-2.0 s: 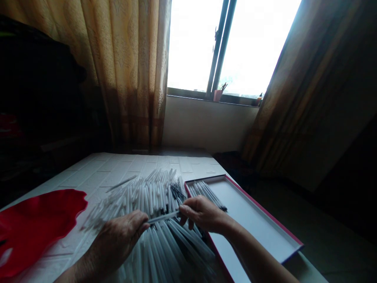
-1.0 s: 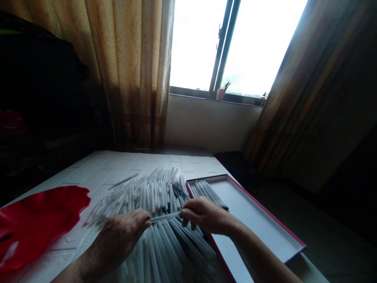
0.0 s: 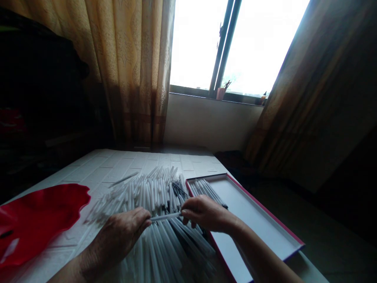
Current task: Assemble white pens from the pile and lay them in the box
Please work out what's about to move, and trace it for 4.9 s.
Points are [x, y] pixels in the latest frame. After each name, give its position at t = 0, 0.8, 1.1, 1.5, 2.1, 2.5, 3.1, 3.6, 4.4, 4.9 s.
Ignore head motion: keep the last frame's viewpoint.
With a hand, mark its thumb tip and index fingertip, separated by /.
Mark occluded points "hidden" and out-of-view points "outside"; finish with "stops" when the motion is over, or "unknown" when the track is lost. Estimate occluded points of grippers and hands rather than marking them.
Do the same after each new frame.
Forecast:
white pen with black tip: [166, 217] [166, 217] [166, 217] [166, 217] [166, 218] [166, 218] [165, 220] [169, 224] [155, 203] [159, 208]
thin pen refill: hidden hidden hidden hidden hidden hidden hidden [191, 201] [200, 186] [184, 196]
left hand: [151, 221]/[148, 225] [151, 221]/[149, 224] [151, 222]/[148, 225] [151, 222]/[148, 225] [152, 222]/[149, 224] [152, 222]/[149, 225] [152, 224]/[148, 228] [154, 228]/[152, 229] [144, 211]/[144, 209] [147, 215]/[147, 214]
right hand: [182, 214]/[181, 224] [182, 215]/[184, 226] [183, 212]/[186, 225] [184, 215]/[185, 226] [184, 216]/[184, 225] [184, 214]/[187, 227] [202, 220]/[198, 225] [197, 214]/[200, 226] [210, 187]/[211, 196] [189, 202]/[194, 210]

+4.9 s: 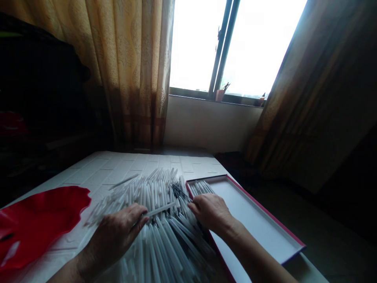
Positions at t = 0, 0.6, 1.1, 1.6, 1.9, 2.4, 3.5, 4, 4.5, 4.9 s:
white pen with black tip: [159, 210] [166, 222] [167, 225] [192, 195] [191, 209] hidden hidden hidden hidden hidden
white pen with black tip: hidden hidden hidden hidden hidden hidden [214, 194] [216, 194] [197, 191] [167, 222]
left hand: [147, 217]/[147, 217] [156, 231]/[156, 223] [155, 230]/[156, 226] [141, 213]/[136, 227] [150, 224]/[150, 226] [143, 226]/[148, 226] [148, 227]/[150, 229] [148, 226]/[150, 228] [147, 226]/[154, 215] [155, 229]/[156, 222]
right hand: [190, 204]/[194, 212] [184, 221]/[187, 232] [178, 228]/[183, 240] [195, 203]/[204, 213] [198, 210]/[203, 220] [201, 207]/[208, 223] [219, 204]/[220, 199] [220, 206]/[222, 203] [209, 196]/[211, 203] [188, 227]/[180, 220]

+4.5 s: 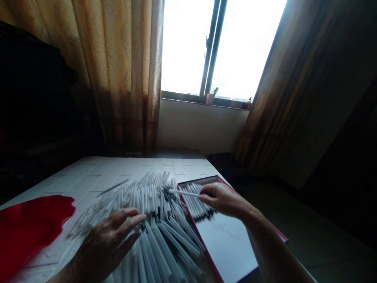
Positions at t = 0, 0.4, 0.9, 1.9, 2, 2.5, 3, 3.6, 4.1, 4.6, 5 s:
white pen with black tip: [188, 193] [157, 227] [159, 224] [156, 220] stops
left hand: [136, 232]/[144, 220] [143, 234]/[145, 227] [141, 233]/[144, 225] [141, 232]/[142, 225] [140, 230]/[140, 226] [140, 231]/[141, 225] [138, 228]/[139, 227] [137, 224]/[140, 226] stops
right hand: [200, 197]/[202, 205] [178, 230]/[170, 223] [180, 221]/[182, 231] [182, 215]/[177, 217] [182, 216]/[177, 219] [182, 217]/[178, 220] [182, 216]/[179, 220] [183, 219]/[181, 224] [183, 221]/[180, 226] [182, 219]/[182, 230] [182, 218]/[182, 231]

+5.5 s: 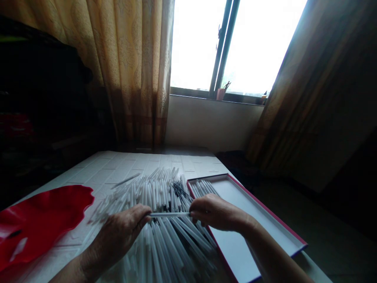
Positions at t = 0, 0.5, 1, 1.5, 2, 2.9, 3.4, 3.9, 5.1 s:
white pen with black tip: [169, 214] [169, 216] [169, 217] [170, 219] [164, 211] [165, 210] [167, 226] [165, 227] [192, 227]
left hand: [150, 218]/[151, 216] [150, 218]/[151, 218] [149, 220]/[148, 225] [152, 222]/[153, 223] [145, 213]/[146, 213] [147, 214]/[148, 209] [158, 227]/[160, 223] [153, 229]/[141, 240] [138, 225]/[143, 223]
right hand: [193, 215]/[192, 224] [194, 218]/[190, 223] [198, 220]/[196, 223] [192, 217]/[191, 224] [199, 215]/[202, 226] [206, 237]/[210, 240] [177, 237]/[181, 242] [179, 233]/[191, 241] [201, 228]/[202, 238]

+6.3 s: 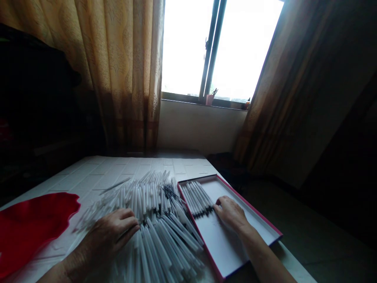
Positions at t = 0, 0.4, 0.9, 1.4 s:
white pen with black tip: [206, 195] [210, 193] [197, 195] [165, 225]
left hand: [137, 223]/[136, 230] [137, 223]/[135, 230] [138, 224]/[139, 227] [151, 233]/[151, 229]
right hand: [213, 204]/[216, 205] [219, 198]/[220, 200] [213, 191]/[212, 191] [180, 223]/[178, 221]

